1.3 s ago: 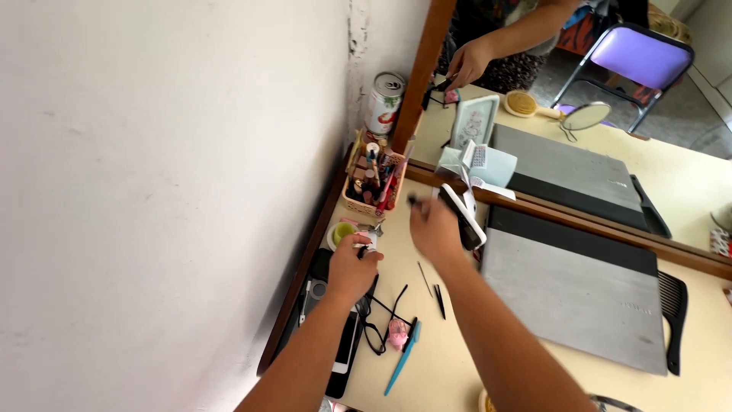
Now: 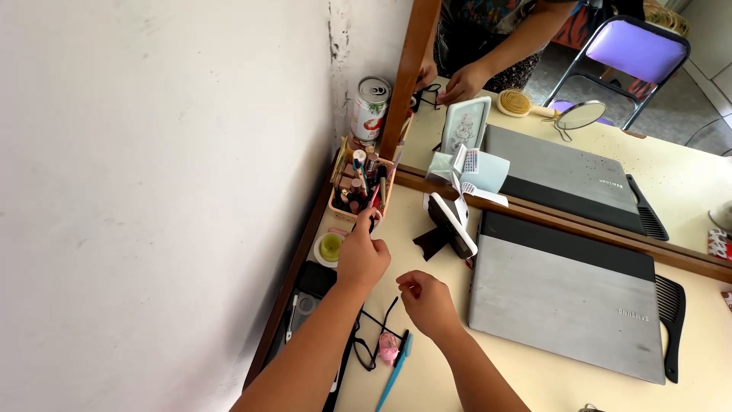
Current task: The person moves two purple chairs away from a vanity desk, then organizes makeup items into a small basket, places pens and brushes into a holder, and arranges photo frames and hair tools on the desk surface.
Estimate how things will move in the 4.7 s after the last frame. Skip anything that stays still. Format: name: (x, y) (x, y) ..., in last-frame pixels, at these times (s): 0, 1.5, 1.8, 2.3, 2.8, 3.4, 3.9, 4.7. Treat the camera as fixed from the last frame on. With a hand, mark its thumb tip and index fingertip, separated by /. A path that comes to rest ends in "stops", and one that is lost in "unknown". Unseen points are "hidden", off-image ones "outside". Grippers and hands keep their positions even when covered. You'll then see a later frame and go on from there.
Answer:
blue comb with black bristles: (395, 371) (395, 371) (395, 371) (395, 371) (395, 371) (395, 371) (395, 371) (414, 368)
black tweezers: (432, 316) (432, 316) (432, 316) (429, 309) (418, 250) hidden hidden hidden
thin metal pick: (417, 291) (417, 291) (417, 291) (418, 299) (404, 271) hidden hidden hidden
left hand: (373, 242)/(374, 213) (357, 222)/(370, 205) (365, 192)/(375, 179) (398, 287)/(413, 285) (386, 275)/(387, 270) (353, 248)/(350, 249) (379, 211)/(379, 214) (372, 274)/(377, 275)
right hand: (408, 295)/(400, 290) (431, 311)/(414, 303) (447, 311)/(431, 303) (436, 322)/(434, 315) (416, 265)/(419, 267) (390, 206)/(389, 193) (433, 272)/(430, 263) (413, 370)/(422, 378)

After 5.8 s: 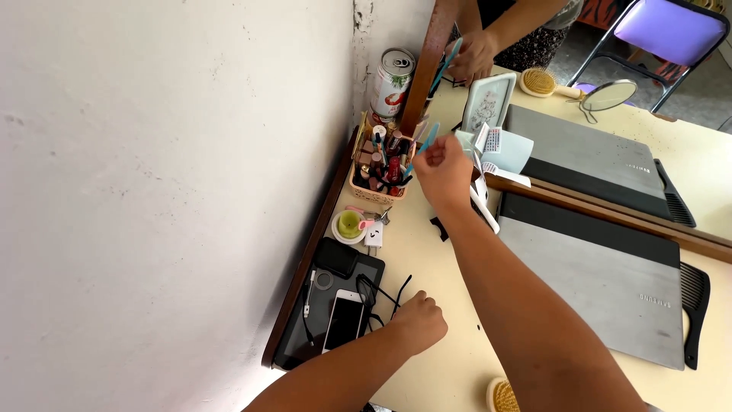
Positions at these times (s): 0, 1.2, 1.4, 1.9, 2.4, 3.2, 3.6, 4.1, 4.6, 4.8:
white photo frame: (483, 211) (483, 211) (480, 205) (453, 198) (453, 198) (453, 198) (453, 198) (453, 198) (453, 198) (460, 207)
blue comb with black bristles: (421, 151) (401, 168) (401, 168) (401, 168) (401, 168) hidden hidden hidden hidden hidden
pink-handled eyelash curler: (372, 217) (372, 217) (372, 217) (372, 217) (372, 217) (379, 149) (373, 132) (370, 125) stops
pink makeup basket: (382, 165) (382, 165) (382, 165) (382, 165) (382, 165) (382, 165) (375, 159) stops
left hand: (421, 323)/(420, 334) (394, 207)/(395, 193) (397, 239)/(393, 223) (376, 244)/(377, 243) (347, 235)/(342, 197) (348, 232)/(341, 196) (401, 210)/(339, 163) (393, 199)/(331, 160) (383, 241)/(355, 193) (431, 253)/(432, 251)
right hand: (422, 157)/(431, 152) (489, 284)/(492, 278) (478, 248)/(492, 234) (451, 274)/(451, 270) (390, 273)/(388, 265) (395, 187)/(384, 183) (395, 153)/(381, 148) (484, 198)/(486, 193) (473, 201)/(445, 178) (461, 197)/(449, 195)

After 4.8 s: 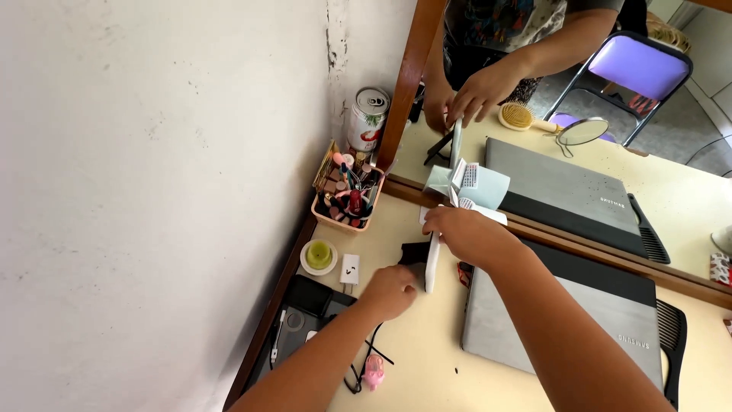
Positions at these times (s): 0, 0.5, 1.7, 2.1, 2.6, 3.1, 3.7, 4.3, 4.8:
white photo frame: (433, 254) (409, 213) (444, 199) stops
polaroid photo: hidden hidden (516, 200) (496, 254) (474, 233) (528, 223) (504, 146) (451, 80) (454, 96)
left hand: (411, 288)/(412, 285) (391, 247)/(389, 223) (420, 277)/(423, 253) (473, 240)/(468, 232) (451, 223)/(442, 226) (486, 215)/(485, 216) (438, 175)/(436, 162) (399, 126)/(391, 72) (395, 147)/(382, 101)
right hand: (440, 235)/(428, 232) (418, 189)/(412, 185) (536, 198)/(532, 189) (498, 236)/(492, 227) (463, 247)/(472, 247) (513, 233)/(512, 242) (512, 157)/(498, 180) (447, 101)/(449, 98) (488, 131)/(494, 153)

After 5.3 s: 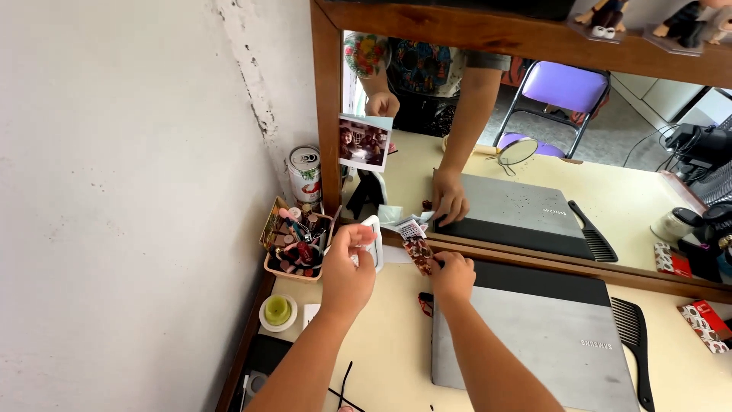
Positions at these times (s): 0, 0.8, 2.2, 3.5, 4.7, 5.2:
small calendar card with dog picture: (417, 248) (405, 224) (442, 109) (439, 99) stops
green cup on white dish: (277, 311) (277, 311) (277, 311) (277, 311) (277, 311) (277, 294)
white plug adapter: (310, 315) (310, 315) (310, 315) (310, 315) (310, 315) (301, 297)
left hand: (361, 253)/(369, 234) (395, 216)/(394, 216) (376, 235)/(378, 232) (374, 249)/(374, 244) (290, 242)/(283, 230) (272, 312)/(256, 283)
right hand: (431, 261)/(436, 259) (409, 223)/(413, 221) (451, 100)/(458, 102) (472, 160)/(478, 169) (354, 328)/(347, 313) (306, 309)/(321, 287)

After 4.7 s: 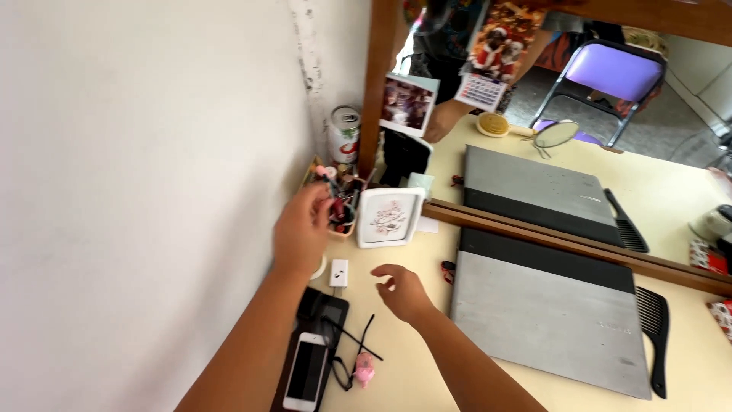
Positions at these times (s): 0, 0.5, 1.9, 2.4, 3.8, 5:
black eyeglasses: (339, 354) (339, 354) (339, 354) (339, 354) (372, 308) (500, 283)
small pink toy: (364, 368) (364, 368) (364, 341) (311, 218) (309, 209) (309, 209)
green cup on white dish: (318, 267) (308, 253) (305, 261) stops
white plug adapter: (339, 272) (335, 256) (330, 263) stops
left hand: (331, 200)/(325, 187) (304, 270)/(291, 241) (345, 362)/(305, 295) (324, 222)/(317, 199) (333, 349)/(336, 317) (500, 293)/(479, 283)
right hand: (381, 291)/(376, 277) (335, 270)/(349, 252) (363, 325)/(369, 321) (355, 288)/(352, 279) (366, 328)/(377, 315) (475, 285)/(457, 272)

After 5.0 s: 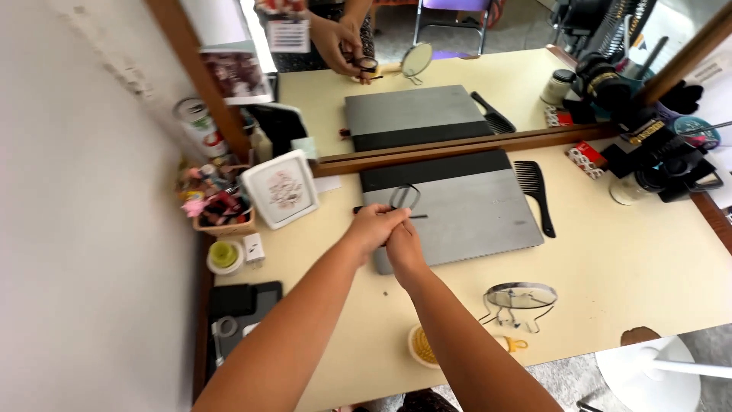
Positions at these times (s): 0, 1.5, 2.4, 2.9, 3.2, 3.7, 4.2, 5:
black eyeglasses: (403, 204) (391, 181) stops
yellow hairbrush: (428, 346) (444, 355) (519, 339) (608, 308) (587, 305) (566, 330) (539, 333) (559, 265)
small round mirror on wire stand: (520, 298) (497, 298) (655, 256) (676, 227) (695, 226) stops
left hand: (414, 213)/(398, 213) (402, 371)/(428, 331) (449, 352)/(469, 310) (506, 336)/(525, 297) (490, 341)/(509, 299) (498, 378)/(486, 332) (459, 375)/(471, 324) (465, 313)/(467, 267)
right hand: (389, 215)/(374, 211) (534, 303)/(494, 280) (684, 248)/(660, 247) (713, 230)/(684, 231) (627, 234)/(610, 217) (540, 302)/(528, 272) (583, 286)/(583, 251) (516, 348)/(495, 334)

